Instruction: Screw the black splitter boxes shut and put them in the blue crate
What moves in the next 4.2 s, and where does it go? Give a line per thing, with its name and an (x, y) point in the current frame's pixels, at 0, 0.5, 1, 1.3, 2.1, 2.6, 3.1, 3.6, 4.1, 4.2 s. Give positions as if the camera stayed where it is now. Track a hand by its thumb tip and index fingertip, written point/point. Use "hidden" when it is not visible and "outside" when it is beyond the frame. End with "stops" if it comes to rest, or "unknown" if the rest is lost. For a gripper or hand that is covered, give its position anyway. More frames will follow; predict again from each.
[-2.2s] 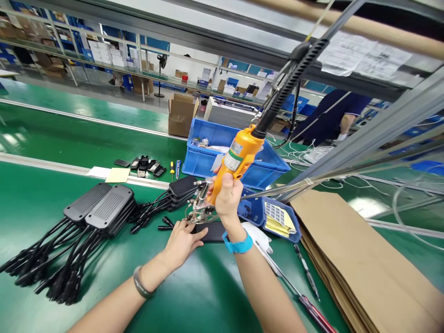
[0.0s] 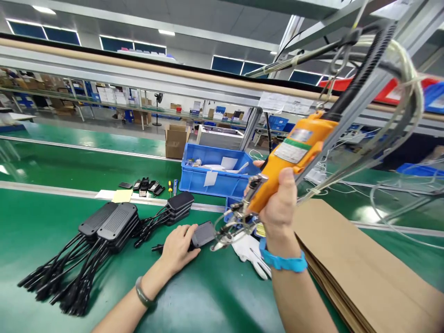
orange electric screwdriver: (284, 165) (250, 168) (233, 155) stops
black splitter box: (198, 236) (181, 200) hidden hidden hidden hidden hidden hidden hidden hidden
stack of black splitter boxes: (179, 207) (179, 208) (187, 252) (184, 252) (185, 244) (183, 247) (190, 247) (180, 258) stops
black splitter box: hidden hidden hidden hidden hidden hidden (200, 244) (195, 241) (221, 248) (215, 247)
left hand: (194, 246)/(195, 224) (182, 202)/(175, 202) (175, 274)/(179, 227) (177, 279)/(173, 225) (169, 241)/(180, 245) (179, 243)/(186, 249) (170, 250)/(184, 250) (174, 255)/(188, 258) (172, 257)/(183, 255) (175, 256)/(182, 253)
right hand: (285, 169)/(257, 166) (250, 172)/(240, 170) (208, 278)/(207, 228) (188, 288)/(200, 231) (229, 261)/(211, 243) (208, 259)/(200, 242) (197, 274)/(191, 241) (205, 260)/(208, 234) (216, 257)/(206, 240) (204, 265)/(208, 236)

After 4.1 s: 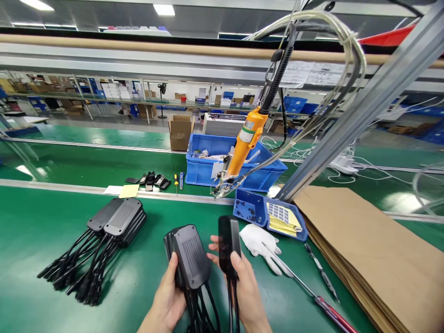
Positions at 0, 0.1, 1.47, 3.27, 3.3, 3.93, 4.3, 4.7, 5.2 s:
stack of black splitter boxes: (187, 256) (188, 255) (205, 258) outside outside hidden hidden hidden hidden
black splitter box: (229, 244) (222, 242) (227, 262) hidden hidden hidden hidden hidden hidden
stack of black splitter boxes: (126, 221) (126, 221) (126, 221) (126, 221) (126, 221) (132, 223) (148, 232) (165, 246) (177, 241)
left hand: (178, 252)/(190, 249) (181, 250)/(188, 247) (189, 256)/(199, 250) unknown
right hand: (223, 254)/(212, 235) (210, 262)/(214, 231) (205, 311)/(228, 236) outside unknown

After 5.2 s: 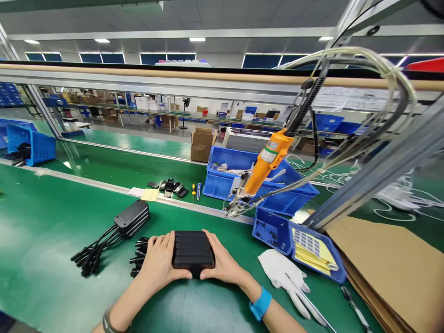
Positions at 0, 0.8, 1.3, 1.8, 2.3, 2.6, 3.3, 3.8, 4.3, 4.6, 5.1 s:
orange electric screwdriver: (265, 164) (261, 160) (296, 152) (290, 156) (302, 164) (396, 125) (316, 171) (316, 180) (295, 123) (252, 154) (236, 157)
stack of black splitter boxes: (190, 252) (224, 242) (225, 241) (226, 242) (225, 243) (225, 242) (224, 242) (224, 240) (225, 244) stops
left hand: (190, 275)/(178, 234) (216, 252)/(222, 239) (217, 249)/(223, 238) (218, 249)/(224, 240) stops
right hand: (201, 281)/(200, 230) (250, 173)/(248, 168) (300, 152)/(269, 156) (288, 158)/(264, 166) (305, 168)/(273, 169) (395, 138)/(317, 142) (303, 179)/(279, 182) (311, 187)/(284, 186) (293, 129)/(257, 138) (247, 156)/(233, 160) (212, 174)/(218, 172)

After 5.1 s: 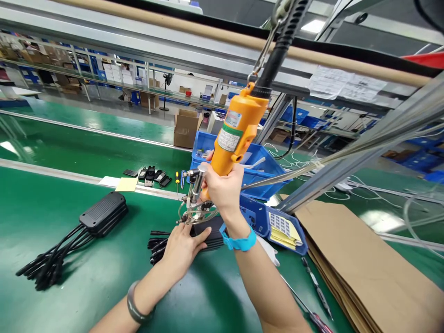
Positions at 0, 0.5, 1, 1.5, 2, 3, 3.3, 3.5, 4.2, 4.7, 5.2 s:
orange electric screwdriver: (230, 143) (379, 96) (276, 154) (281, 168) (295, 171) (318, 177) (355, 125) (294, 143) (279, 161) (303, 118) (240, 150)
black splitter box: (209, 228) (210, 229) (209, 230) (207, 231) (175, 212) stops
left hand: (202, 242)/(210, 229) (204, 243)/(202, 219) (205, 244)/(202, 222) (204, 241)/(203, 221) (194, 230)/(195, 216) (202, 245)/(209, 229) stops
right hand: (201, 164)/(207, 162) (280, 138)/(286, 127) (231, 174)/(237, 170) (234, 183)/(240, 181) unknown

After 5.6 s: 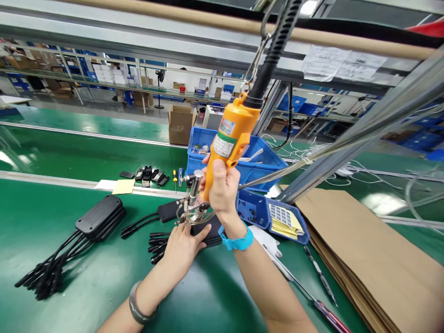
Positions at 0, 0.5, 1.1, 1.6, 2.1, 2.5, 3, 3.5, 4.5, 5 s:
orange electric screwdriver: (226, 148) (332, 116) (251, 162) (332, 155) (297, 157) (290, 164) (285, 170) (317, 170) (263, 158) (313, 135)
black splitter box: (207, 228) (208, 230) (206, 229) (190, 213) (169, 205) stops
left hand: (201, 243)/(210, 226) (202, 242)/(201, 221) (206, 245)/(203, 221) (185, 224)/(181, 205) (204, 249)/(207, 226) stops
right hand: (218, 160)/(206, 166) (320, 132)/(262, 140) (233, 176)/(224, 177) (318, 164)/(273, 159) (292, 162)/(264, 160) (283, 170)/(259, 168) (275, 178)/(256, 178) (303, 180)/(274, 172) (263, 163)/(242, 166) (298, 153)/(261, 153)

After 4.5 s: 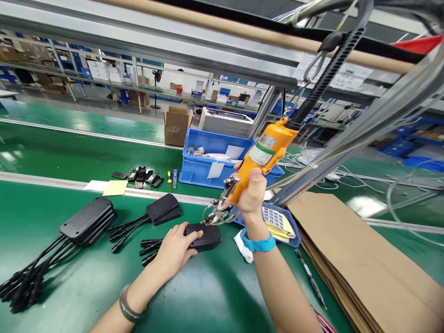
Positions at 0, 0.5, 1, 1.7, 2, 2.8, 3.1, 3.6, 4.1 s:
orange electric screwdriver: (258, 161) (308, 140) (232, 150) (215, 161) (318, 127) (238, 176) (242, 183) (324, 148) (273, 180)
stack of black splitter boxes: (202, 237) (201, 238) (200, 239) (199, 238) (199, 242) (197, 240) (197, 241) (197, 250) (197, 245)
black splitter box: (202, 234) (202, 234) (202, 235) (202, 234) (202, 235) (200, 234) (199, 233) (159, 204) (161, 203)
left hand: (192, 250)/(200, 233) (194, 250)/(201, 231) (194, 248)/(202, 231) (193, 249)/(201, 232) (194, 249)/(200, 229) (199, 252)/(196, 228) (196, 250)/(194, 234) (154, 212)/(154, 200) (193, 253)/(199, 233)
right hand: (258, 166)/(237, 169) (293, 158)/(256, 157) (227, 157)/(211, 156) (209, 172)/(198, 174) (289, 150)/(249, 148) (201, 193)/(211, 186) (207, 197)/(213, 193) (266, 169)/(271, 161) (240, 191)/(244, 187)

